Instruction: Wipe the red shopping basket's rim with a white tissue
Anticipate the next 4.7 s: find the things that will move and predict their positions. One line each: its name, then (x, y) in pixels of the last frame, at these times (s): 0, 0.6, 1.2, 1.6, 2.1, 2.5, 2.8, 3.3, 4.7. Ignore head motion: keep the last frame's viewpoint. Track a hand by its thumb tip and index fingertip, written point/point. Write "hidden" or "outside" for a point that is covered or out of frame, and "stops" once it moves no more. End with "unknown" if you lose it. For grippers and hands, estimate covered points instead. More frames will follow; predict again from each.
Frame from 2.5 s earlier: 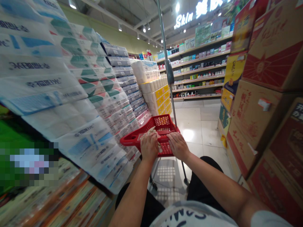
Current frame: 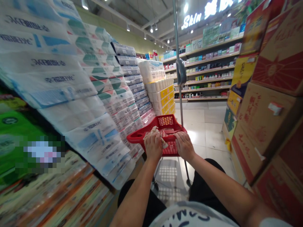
white tissue: (158, 136) (161, 136) (162, 130) (164, 130) (165, 131) (165, 132) (167, 131) (174, 128) (168, 135)
left hand: (160, 138)/(159, 133) (161, 136)/(160, 132) (168, 139)/(168, 131) (170, 139)/(171, 131) (172, 139)/(173, 131) (171, 139)/(172, 131) (171, 135)/(171, 128) (174, 136)/(173, 124) (162, 140)/(162, 134)
right hand: (177, 141)/(173, 134) (178, 141)/(174, 134) (178, 141)/(174, 134) (177, 141)/(173, 134) (177, 141)/(174, 134) (177, 141)/(173, 134) (174, 142)/(172, 133) (173, 136)/(173, 125) (167, 136)/(169, 137)

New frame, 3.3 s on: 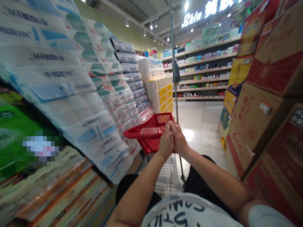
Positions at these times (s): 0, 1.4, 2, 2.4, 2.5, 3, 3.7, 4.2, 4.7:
white tissue: (171, 125) (165, 132) (167, 136) (166, 131) (165, 129) (165, 131) (165, 136) (169, 135) (160, 135)
left hand: (171, 132)/(170, 121) (159, 136)/(160, 130) (159, 137)/(159, 131) (159, 137)/(159, 130) (158, 137)/(159, 130) (158, 137)/(159, 130) (157, 137)/(158, 130) (156, 138)/(157, 131) (155, 137)/(155, 131)
right hand: (170, 132)/(170, 121) (164, 133)/(166, 133) (165, 134)/(164, 133) (165, 136)/(163, 134) (165, 135)/(163, 133) (166, 139)/(162, 135) (166, 135)/(167, 133) (172, 136)/(168, 131) (162, 135)/(165, 136)

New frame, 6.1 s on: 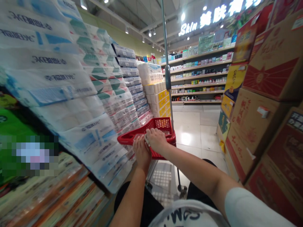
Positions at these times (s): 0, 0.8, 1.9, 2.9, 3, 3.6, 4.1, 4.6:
white tissue: (148, 137) (155, 144) (154, 144) (157, 143) (158, 140) (159, 139) (160, 142) (163, 143)
left hand: (147, 143)/(146, 136) (150, 145)/(150, 137) (151, 146)/(150, 138) (152, 146)/(151, 138) stops
right hand: (148, 136)/(147, 132) (154, 145)/(157, 139) (156, 144)/(156, 140) (159, 144)/(159, 141) (159, 140)/(161, 141) (160, 138)/(162, 138) (161, 142)/(161, 138) (165, 144)/(161, 139)

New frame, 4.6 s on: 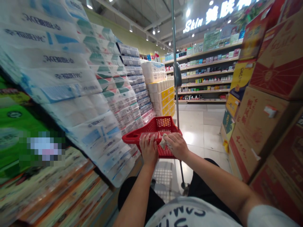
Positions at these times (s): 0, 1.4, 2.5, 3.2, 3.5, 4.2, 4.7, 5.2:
white tissue: (165, 141) (168, 136) (168, 139) (168, 135) (170, 138) (166, 135) (166, 136) (165, 138)
right hand: (166, 142)/(163, 137) (170, 134)/(171, 136) (171, 140)/(168, 135) (171, 135)/(171, 135) (172, 137)/(170, 135) (169, 135)/(171, 137) (168, 135)/(170, 136) (168, 137)/(167, 135)

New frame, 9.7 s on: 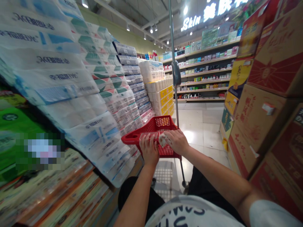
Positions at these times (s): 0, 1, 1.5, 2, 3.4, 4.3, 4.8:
white tissue: (164, 140) (166, 139) (167, 139) (167, 136) (172, 139) (169, 142) (161, 141)
left hand: (156, 142)/(154, 135) (156, 142)/(154, 135) (156, 143)/(154, 135) (156, 142)/(155, 135) (169, 142)/(168, 134) (164, 143)/(165, 138) (159, 144)/(160, 141)
right hand: (166, 138)/(165, 133) (169, 139)/(166, 132) (169, 137)/(167, 133) (170, 135)/(169, 133) (173, 137)/(170, 134) (172, 142)/(168, 136) (165, 139)/(164, 139)

